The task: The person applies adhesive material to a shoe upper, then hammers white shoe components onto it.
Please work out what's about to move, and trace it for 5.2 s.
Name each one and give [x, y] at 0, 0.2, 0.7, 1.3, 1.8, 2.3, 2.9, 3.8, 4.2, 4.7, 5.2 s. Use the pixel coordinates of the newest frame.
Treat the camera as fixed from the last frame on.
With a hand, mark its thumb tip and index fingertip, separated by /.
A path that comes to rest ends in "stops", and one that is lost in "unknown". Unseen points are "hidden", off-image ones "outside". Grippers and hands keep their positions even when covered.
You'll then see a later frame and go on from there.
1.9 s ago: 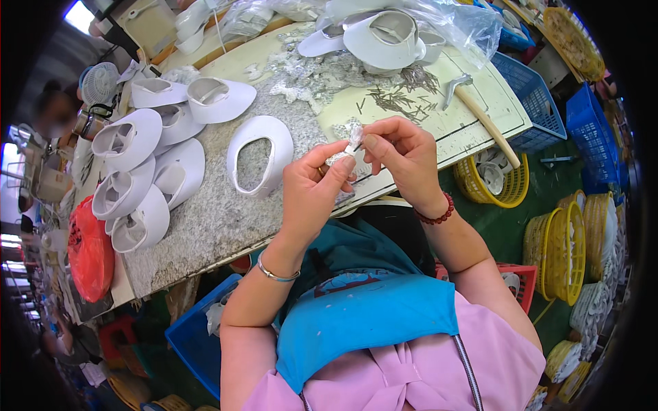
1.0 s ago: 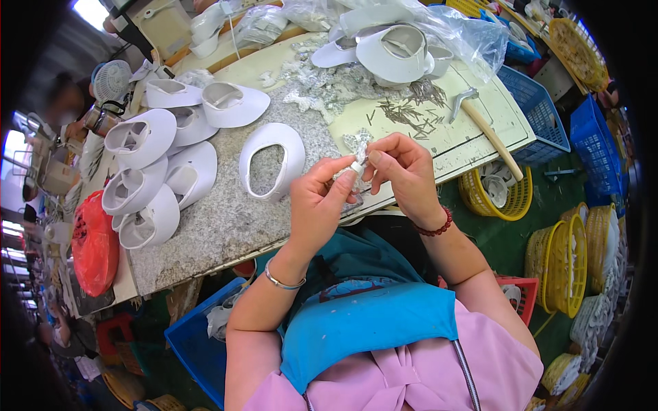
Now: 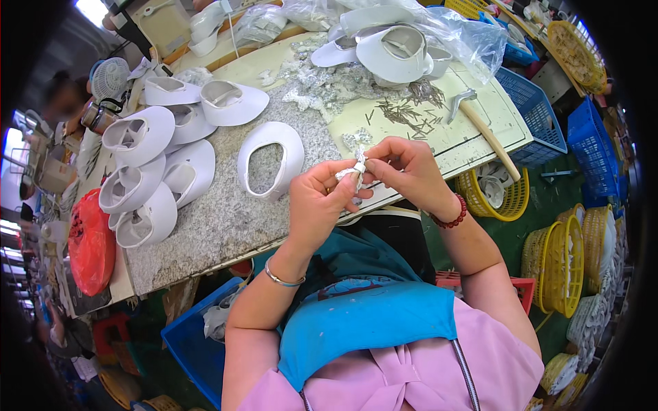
white glittery bow: [359, 165] [358, 163] [348, 153] [338, 164] [339, 175] [349, 171] [354, 173] [355, 177] [360, 181] [351, 182] [340, 152]
white shoe upper: [271, 159] [271, 159] [271, 159] [271, 159] [271, 159] [271, 159] [271, 159] [271, 159] [271, 159] [253, 142] [316, 150]
left hand: [356, 174]/[360, 160] [358, 174]/[359, 157] [347, 165]/[344, 148] [332, 176]/[336, 160] [331, 184]/[333, 166] [336, 175]/[344, 159] [341, 181]/[345, 168] [347, 181]/[350, 172] [343, 183]/[344, 172] [271, 155]/[255, 131] [289, 148]/[295, 135]
right hand: [369, 162]/[364, 160] [368, 163]/[369, 158] [360, 169]/[359, 147] [352, 181]/[350, 164] [350, 178]/[347, 170] [358, 177]/[353, 150] [356, 175]/[356, 164] [356, 185]/[353, 168] [358, 181]/[353, 168] [353, 181]/[344, 169] [346, 154]/[340, 133]

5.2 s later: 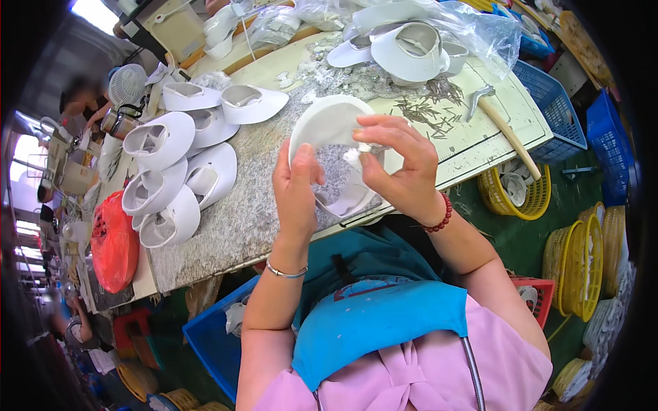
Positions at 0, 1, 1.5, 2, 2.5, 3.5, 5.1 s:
white glittery bow: [359, 154] [344, 177] [351, 170] [352, 173] [350, 176] [344, 181] [356, 179]
white shoe upper: [335, 152] [332, 172] [332, 165] [344, 161] [350, 170] [338, 171] [357, 168]
left hand: [309, 151]/[315, 137] [325, 177]/[323, 165] [325, 188]/[323, 170] [330, 197]/[327, 172] [340, 199]/[339, 162] [330, 191]/[322, 165] [339, 194]/[338, 162]
right hand: [364, 156]/[357, 136] [353, 188]/[347, 169] [341, 174]/[342, 159] [342, 173]/[343, 160] [345, 169]/[352, 161] [357, 183]/[349, 168] [374, 181]/[366, 170]

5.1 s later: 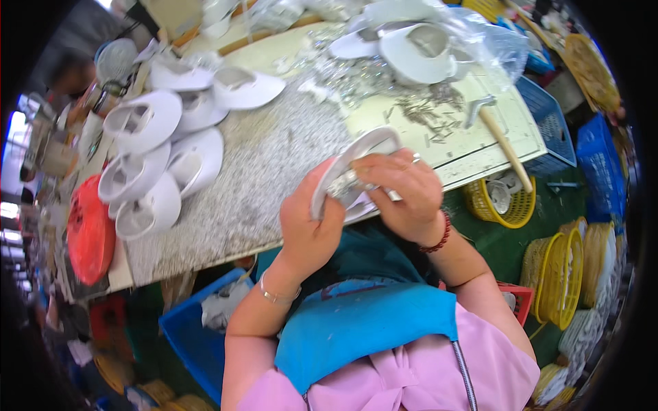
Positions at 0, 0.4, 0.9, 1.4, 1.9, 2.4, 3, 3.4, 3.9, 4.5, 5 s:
white glittery bow: [347, 181] [327, 194] [322, 193] [333, 196] [346, 187] [345, 188] [376, 191] hidden hidden hidden hidden
white shoe upper: [352, 171] [331, 181] [332, 183] [342, 198] [349, 192] [348, 194] [355, 193] [298, 178] stops
left hand: [328, 196]/[329, 162] [312, 203]/[317, 192] [323, 203]/[310, 175] [329, 205]/[322, 182] [341, 202]/[335, 172] [343, 199]/[335, 175] [342, 200]/[340, 173] [299, 221]/[310, 199] [299, 216]/[298, 206] [300, 218]/[302, 205] [304, 218]/[306, 201]
right hand: [366, 184]/[361, 173] [346, 194]/[347, 185] [346, 188]/[346, 177] [350, 199]/[347, 186] [358, 194]/[362, 178] [358, 196]/[359, 176] [357, 189]/[372, 175] [347, 204]/[330, 200] [312, 207]/[309, 197] [319, 200]/[319, 194] [332, 200]/[317, 185]

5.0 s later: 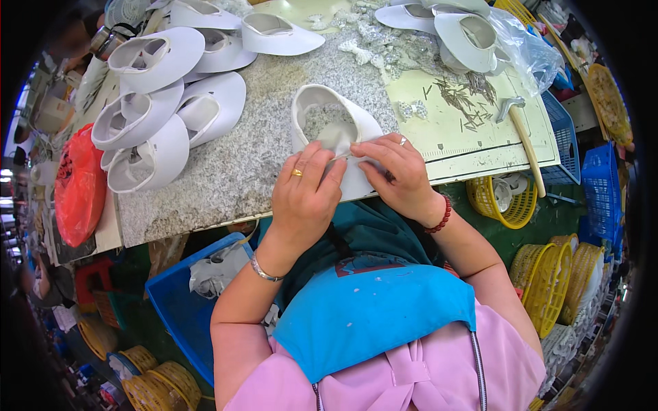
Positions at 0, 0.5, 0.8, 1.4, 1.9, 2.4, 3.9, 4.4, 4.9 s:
white shoe upper: [335, 137] [336, 145] [341, 140] [336, 138] [334, 138] [336, 137] [335, 138] [325, 132] [231, 14]
wooden-handled hammer: [525, 141] [520, 140] [526, 128] [413, 154] [417, 152] [415, 162] [410, 148] [422, 147] [516, 153]
left hand: [333, 180]/[339, 162] [315, 185]/[331, 165] [323, 182]/[339, 159] [329, 181]/[340, 161] [332, 182]/[341, 163] [332, 181]/[343, 159] [338, 173]/[338, 159] [336, 170]/[344, 152] [242, 43]/[240, 21]
right hand: [367, 166]/[357, 147] [514, 135]/[519, 122] [521, 129]/[514, 121] [412, 157]/[400, 161] [414, 163]/[415, 144] [409, 166]/[410, 149] [403, 160]/[409, 145] [415, 154]/[415, 142] [508, 137]/[516, 125]

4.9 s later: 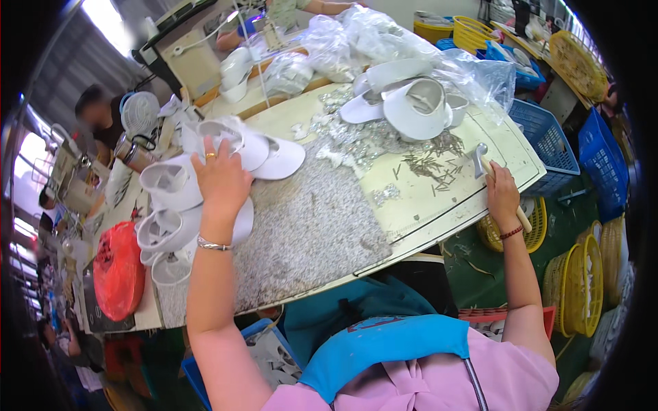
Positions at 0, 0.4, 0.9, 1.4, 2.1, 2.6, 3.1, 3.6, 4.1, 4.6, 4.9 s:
white shoe upper: [396, 73] [396, 73] [392, 55] [339, 66] [312, 218] stops
white glittery bow: [336, 158] [336, 158] [336, 158] [336, 158] [336, 158] [352, 161] [369, 165] [388, 213] [381, 216] [387, 220] [386, 221]
thin metal pin: hidden hidden hidden hidden hidden hidden [433, 179] [396, 212] [392, 217] [395, 221] hidden
left hand: [246, 164]/[241, 145] [371, 102]/[371, 71] [371, 63]/[362, 48] [316, 77]/[304, 61] [364, 207]/[366, 185] [350, 171]/[351, 169] [363, 170]/[358, 161] [388, 218]/[388, 202] [375, 219]/[378, 207] [381, 220]/[386, 213] [378, 220]/[386, 215]
right hand: [488, 176]/[492, 162] [482, 163]/[484, 147] [412, 132]/[414, 111] [418, 128]/[421, 108] [422, 173]/[424, 171] [434, 173]/[434, 169] [435, 182]/[432, 180] [406, 216]/[405, 215] [403, 222]/[403, 219] [400, 223]/[403, 225] [398, 220]/[404, 224]

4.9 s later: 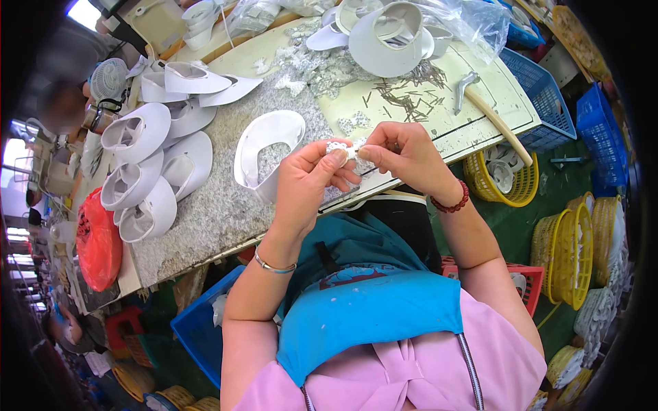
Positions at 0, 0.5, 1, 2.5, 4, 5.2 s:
white shoe upper: [269, 151] [269, 151] [269, 151] [269, 151] [278, 166] [280, 174]
white glittery bow: [347, 150] [344, 155] [335, 162] [306, 186] [352, 171] [294, 107]
left hand: [339, 150]/[350, 145] [339, 155]/[352, 149] [343, 159]/[345, 148] [330, 176]/[321, 161] [301, 121]/[294, 114] [269, 141]/[275, 135]
right hand: [363, 150]/[372, 156] [358, 153]/[364, 158] [356, 153]/[362, 153] [331, 165]/[341, 165] [369, 174]/[365, 160] [289, 99]/[287, 96]

